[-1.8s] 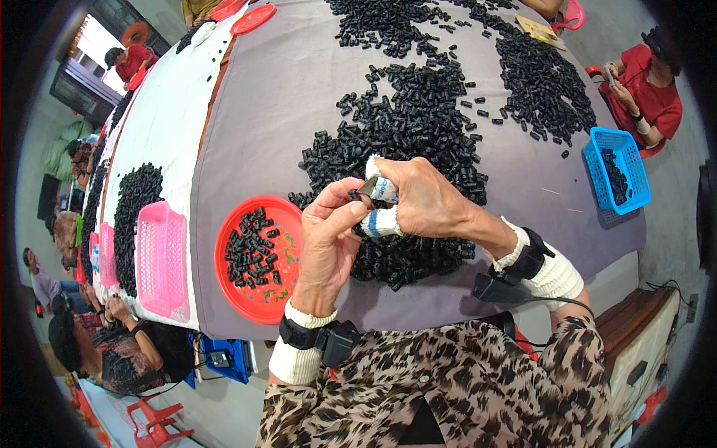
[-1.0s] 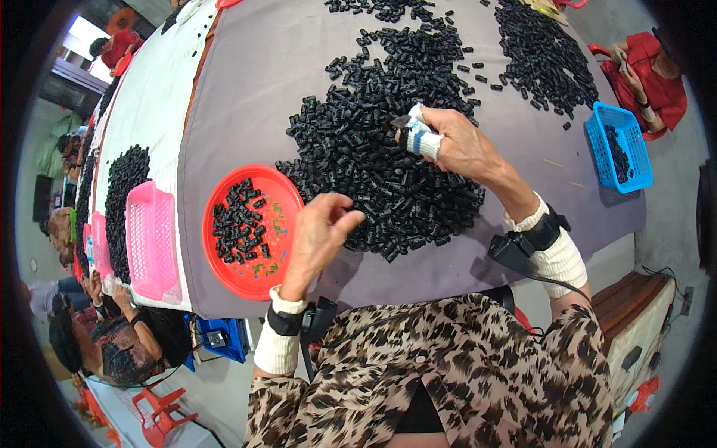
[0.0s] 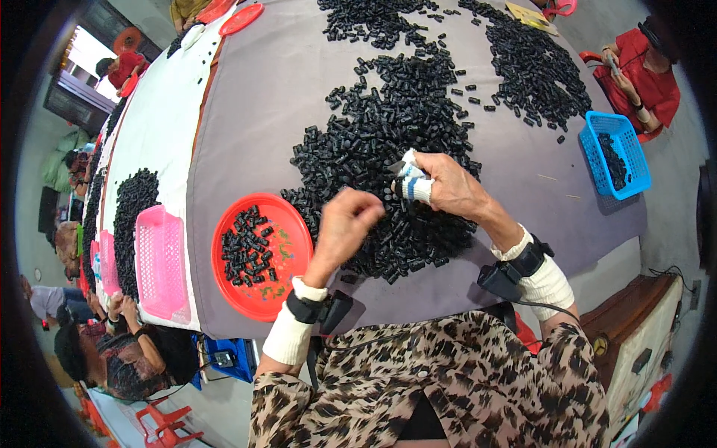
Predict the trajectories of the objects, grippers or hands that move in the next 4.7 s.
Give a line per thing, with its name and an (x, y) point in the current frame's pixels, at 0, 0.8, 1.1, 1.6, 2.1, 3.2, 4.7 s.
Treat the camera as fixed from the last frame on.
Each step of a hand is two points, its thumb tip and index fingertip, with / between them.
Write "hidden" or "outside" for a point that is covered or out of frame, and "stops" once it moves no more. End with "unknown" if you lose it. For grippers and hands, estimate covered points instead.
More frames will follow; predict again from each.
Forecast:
small cloth-wrapped trimming knife: (403, 169) (423, 167) (384, 155) (346, 155) (360, 159) (349, 177) (362, 174)
small black plastic cylinder: hidden hidden (335, 174) (306, 171) (322, 180) (331, 195) (343, 191)
left hand: (375, 209)/(374, 202) (396, 222)/(398, 209) (327, 173)/(339, 161) (282, 171)/(300, 147) (301, 175)/(306, 152) (311, 190)/(327, 162) (323, 180)/(337, 165)
right hand: (399, 185)/(401, 180) (423, 185)/(417, 183) (379, 177)/(375, 165) (326, 183)/(315, 140) (339, 195)/(319, 156) (339, 213)/(349, 170) (343, 215)/(364, 183)

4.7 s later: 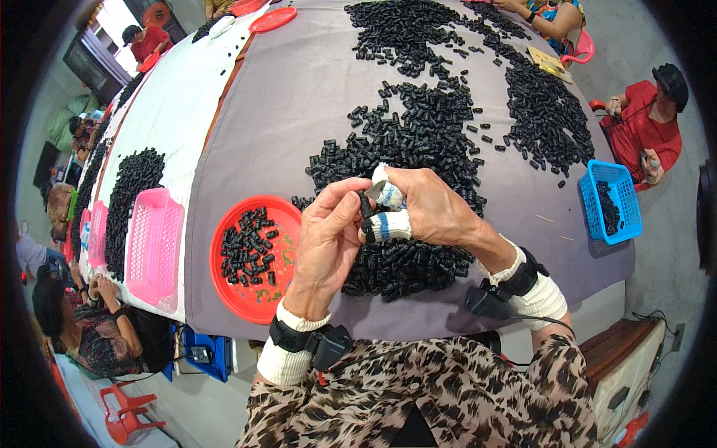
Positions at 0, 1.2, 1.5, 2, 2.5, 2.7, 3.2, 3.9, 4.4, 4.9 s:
small cloth-wrapped trimming knife: (384, 193) (400, 205) (377, 196) (378, 205) (378, 207) (378, 208) (382, 208) (382, 211) (379, 216) (383, 212)
small black plastic cylinder: (365, 206) (388, 216) (356, 213) (367, 221) (368, 223) stops
left hand: (349, 193)/(363, 181) (369, 197)/(384, 191) (337, 199)/(351, 187) (350, 206)/(362, 197) (352, 207)/(364, 197) stops
right hand: (364, 228)/(384, 201) (377, 239)/(379, 214) (366, 229)/(374, 210) (370, 239)/(384, 218) (370, 243)/(385, 218) (367, 249)/(382, 219) (371, 240)/(385, 219) stops

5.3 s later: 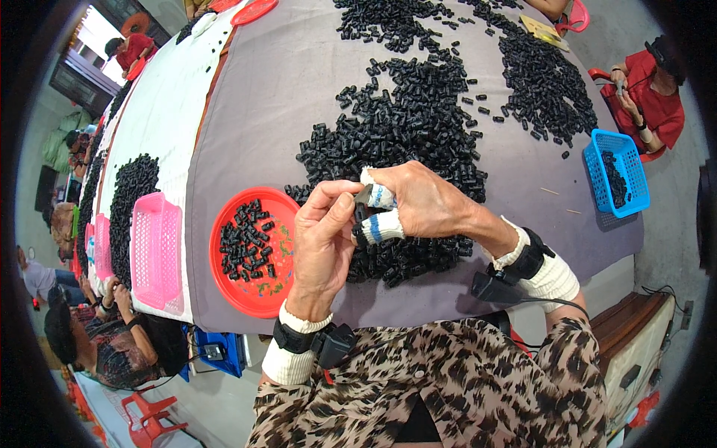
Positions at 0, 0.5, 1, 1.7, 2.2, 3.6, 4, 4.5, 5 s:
small cloth-wrapped trimming knife: (373, 196) (374, 196) (382, 190) (361, 197) (364, 200) (370, 202) (365, 201) (364, 206) (413, 148)
left hand: (344, 197)/(354, 188) (347, 194)/(357, 186) (361, 204)/(361, 186) (338, 201)/(345, 186) (341, 202)/(349, 189) (339, 204)/(341, 192) (333, 206)/(344, 190) (340, 208)/(349, 193) (274, 222)/(274, 212)
right hand: (363, 232)/(381, 204) (365, 230)/(381, 204) (369, 222)/(381, 201) (355, 232)/(369, 209) (357, 232)/(371, 209) (352, 223)/(356, 189) (354, 237)/(365, 203) (357, 236)/(371, 210) (409, 165)/(413, 162)

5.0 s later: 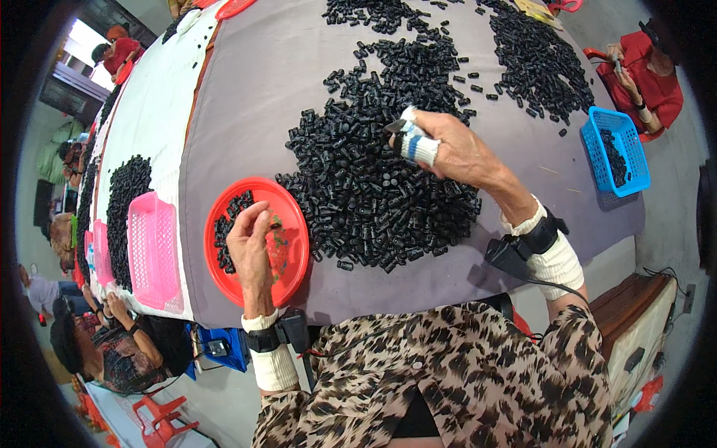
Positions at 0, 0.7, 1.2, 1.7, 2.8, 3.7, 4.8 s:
small cloth-wrapped trimming knife: (403, 127) (440, 147) (417, 156) (376, 135) (371, 152) (358, 168) (361, 174)
small black plastic cylinder: hidden hidden hidden (336, 163) (341, 167) (344, 186) (349, 192)
left hand: (263, 213)/(263, 202) (385, 197)/(390, 185) (382, 201)/(381, 192) (320, 172)/(325, 157) (317, 162)/(324, 150) (320, 174)/(338, 154) (331, 174)/(345, 157)
right hand: (400, 145)/(405, 142) (436, 161)/(434, 164) (415, 170)/(412, 172) (371, 162)/(364, 147) (352, 179)/(349, 153) (345, 210)/(365, 173) (355, 210)/(368, 182)

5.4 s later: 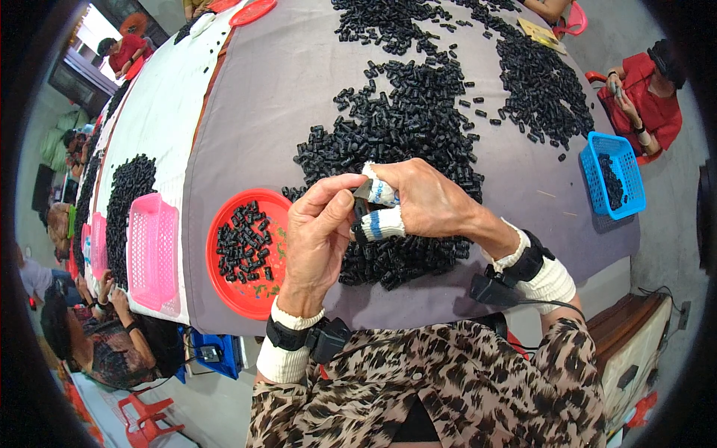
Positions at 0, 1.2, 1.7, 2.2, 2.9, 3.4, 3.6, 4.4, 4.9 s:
small cloth-wrapped trimming knife: (373, 190) (376, 189) (370, 191) (375, 183) (368, 194) (366, 196) (363, 204) (438, 160) (417, 173)
small black plastic cylinder: (361, 207) (358, 205) (360, 208) (353, 197) (346, 204) (356, 211) (350, 215) hidden hidden
left hand: (345, 190)/(359, 175) (343, 197)/(357, 179) (345, 195)/(354, 179) (342, 191)/(351, 173) (332, 204)/(341, 180) (341, 205)/(350, 182) (337, 203)/(346, 182) (413, 224)/(410, 205) (366, 186)/(369, 183)
right hand: (361, 223)/(375, 198) (363, 225)/(378, 201) (362, 225)/(374, 201) (357, 219)/(374, 195) (357, 227)/(369, 203) (359, 226)/(376, 204) (358, 227)/(373, 205) (432, 176)/(439, 181) (406, 194)/(412, 185)

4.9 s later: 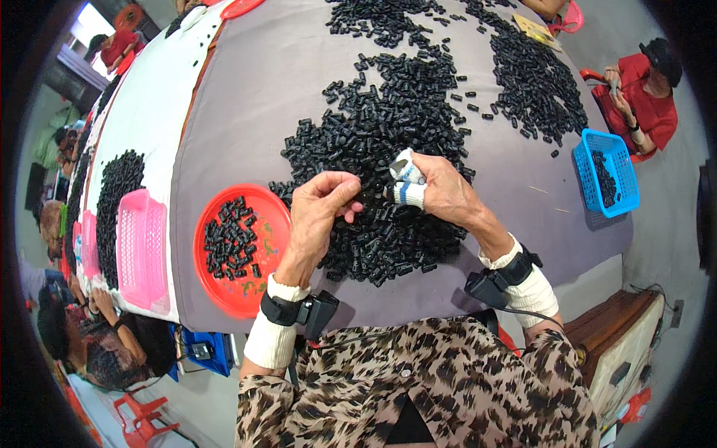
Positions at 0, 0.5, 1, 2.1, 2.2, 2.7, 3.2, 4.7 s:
small cloth-wrapped trimming knife: (404, 169) (372, 164) (364, 177) (371, 185) (373, 177) (381, 184) (388, 192) (362, 183)
small black plastic cylinder: (363, 193) (338, 178) (347, 192) (345, 196) (350, 193) (353, 190) (362, 201) (343, 202)
left hand: (353, 183)/(355, 180) (325, 177)/(329, 158) (336, 192)/(344, 177) (328, 182)/(337, 170) (334, 186)/(347, 173) (335, 182)/(346, 171) (350, 197)/(350, 179) (323, 193)/(334, 173)
right hand: (393, 190)/(400, 182) (358, 184)/(360, 165) (350, 191)/(353, 178) (350, 195)/(351, 177) (354, 191)/(355, 174) (356, 205)/(359, 170) (360, 220)/(361, 178) (346, 224)/(362, 189)

